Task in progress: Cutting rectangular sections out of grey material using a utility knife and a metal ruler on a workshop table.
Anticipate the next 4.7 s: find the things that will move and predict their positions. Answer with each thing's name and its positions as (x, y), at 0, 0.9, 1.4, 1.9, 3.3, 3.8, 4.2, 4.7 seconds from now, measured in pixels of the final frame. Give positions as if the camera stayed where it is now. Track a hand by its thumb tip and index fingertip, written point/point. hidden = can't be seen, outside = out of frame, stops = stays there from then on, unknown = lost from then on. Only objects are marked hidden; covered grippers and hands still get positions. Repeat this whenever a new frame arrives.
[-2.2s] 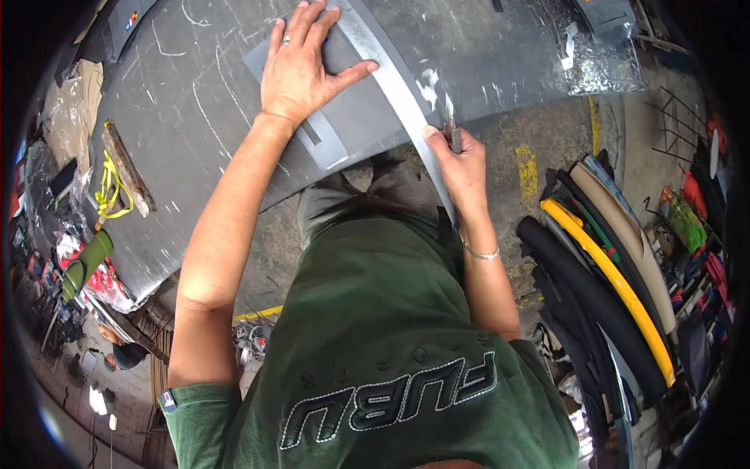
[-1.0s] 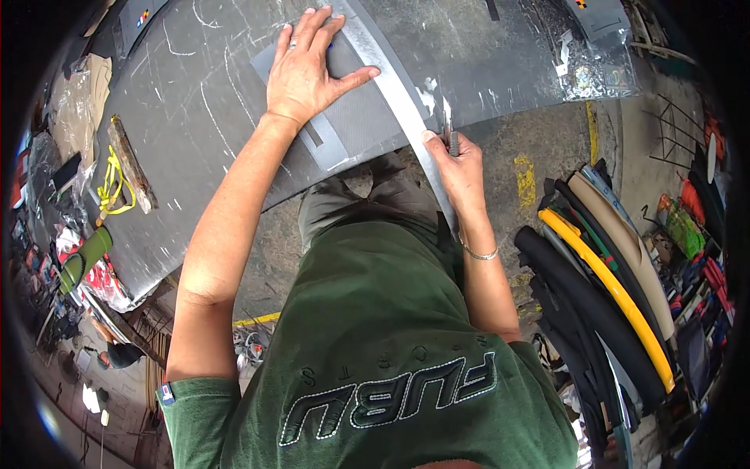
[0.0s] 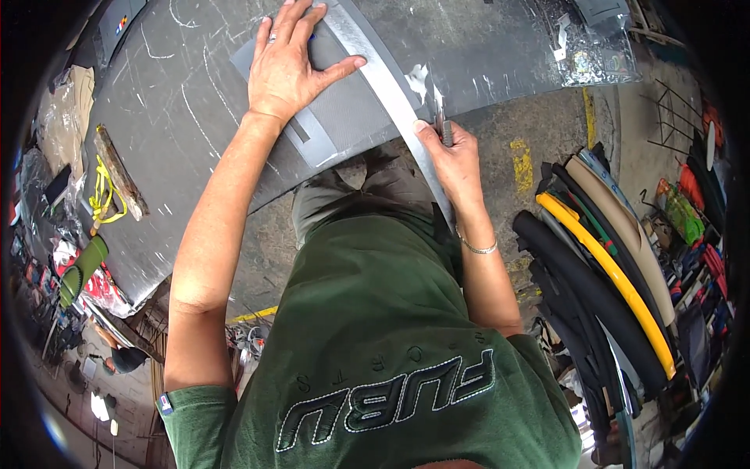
utility knife: (445, 128) (451, 101) (364, 25) hidden (400, 73) (420, 105) (490, 112) (469, 37)
grey sheet with flag patch: (333, 94) (334, 98) (346, 111) (348, 112) (351, 113) (349, 111) (358, 107) (347, 103)
left hand: (364, 66)/(321, 9) (369, 53)/(333, 4) (379, 74)/(336, 8) (381, 73)/(336, 10) (384, 77)/(340, 15) (380, 77)/(336, 17) (394, 71)/(348, 6) (373, 77)/(321, 11)
right hand: (422, 126)/(426, 135) (445, 113)/(465, 74) (391, 48)/(374, 11) unknown

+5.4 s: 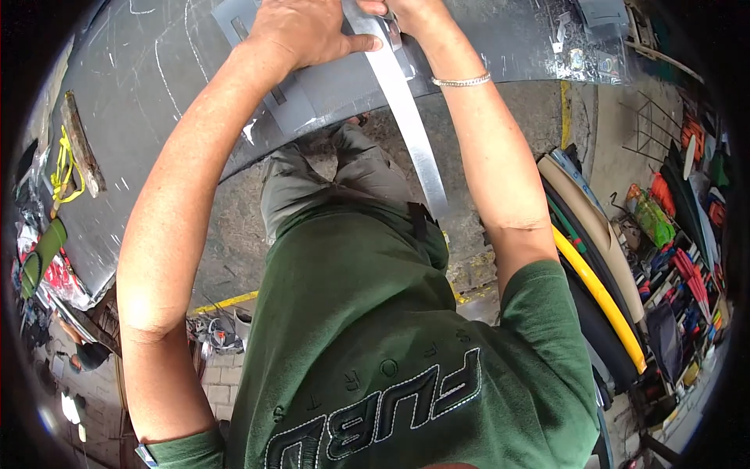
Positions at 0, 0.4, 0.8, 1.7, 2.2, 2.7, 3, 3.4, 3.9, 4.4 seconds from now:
long metal ruler: (388, 70) (384, 70) (377, 71) (376, 56) (366, 31) (381, 10) outside outside (453, 22) (344, 52)
utility knife: (394, 30) (390, 33) (380, 37) hidden (492, 116) (472, 134) (516, 171) (513, 146) (487, 157) (408, 143)
grey sheet with flag patch: (325, 73) (322, 75) (317, 78) (316, 65) (307, 41) (299, 30) (314, 38) (362, 15) (395, 23) (395, 23)

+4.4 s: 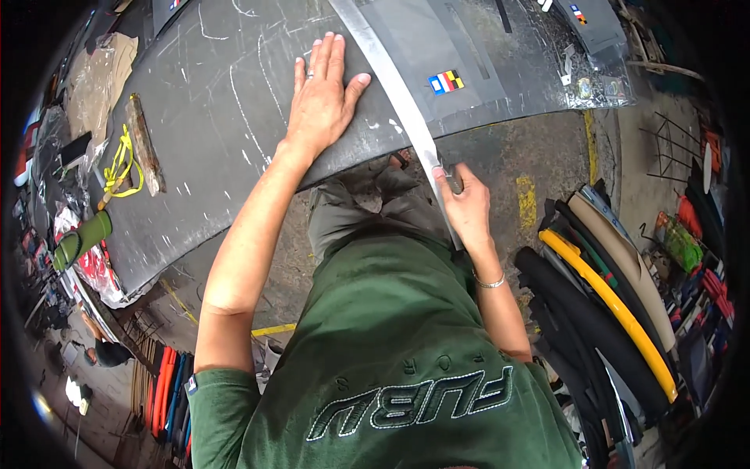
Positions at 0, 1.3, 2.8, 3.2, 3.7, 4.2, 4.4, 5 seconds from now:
long metal ruler: (398, 94) (402, 114) (403, 113) (403, 113) (404, 113) (396, 99) stops
utility knife: (451, 177) (450, 147) (452, 147) (452, 148) (453, 150) (454, 154) stops
right hand: (440, 171)/(457, 179) (424, 143)/(430, 158) (425, 141)/(433, 162) (426, 141)/(433, 160) (429, 143)/(435, 162) stops

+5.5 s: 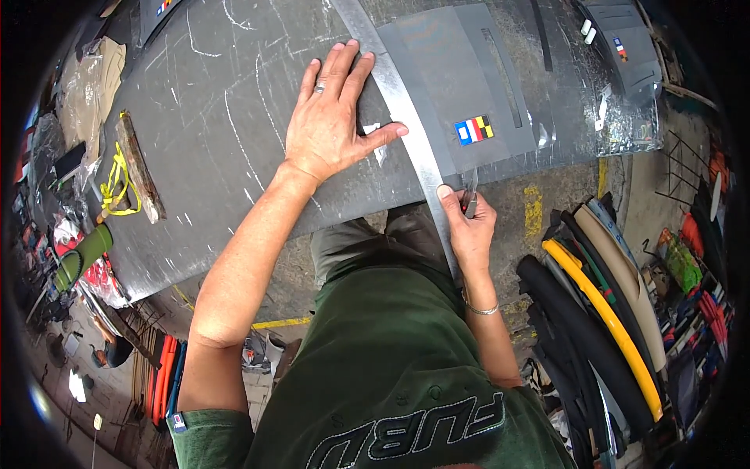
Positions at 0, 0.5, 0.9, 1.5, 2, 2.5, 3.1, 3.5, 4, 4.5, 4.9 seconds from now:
long metal ruler: (415, 137) (415, 137) (415, 138) (422, 152) (421, 152) (422, 151) (416, 140) stops
utility knife: (472, 199) (473, 200) (472, 200) (470, 194) (470, 194) (470, 193) (471, 194) (471, 195) (465, 184) (464, 178) (462, 174)
right hand: (445, 189)/(452, 208) (446, 189)/(452, 207) (446, 190)/(452, 209) (444, 185)/(449, 202) (444, 185)/(449, 201) (444, 184)/(450, 201) (446, 186)/(452, 204) (446, 187)/(453, 206) (442, 178)/(448, 196) (441, 174)/(445, 188) (443, 171)/(445, 185)

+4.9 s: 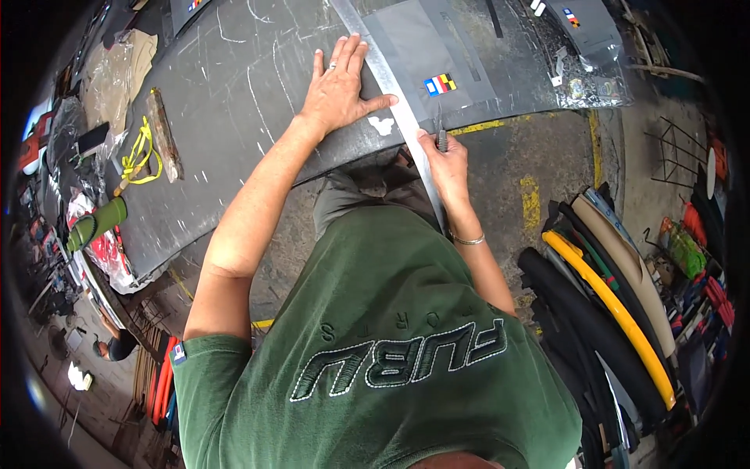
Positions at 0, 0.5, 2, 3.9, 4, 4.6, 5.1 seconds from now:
utility knife: (442, 135) (442, 136) hidden (390, 55) (388, 55) (393, 56) (394, 58)

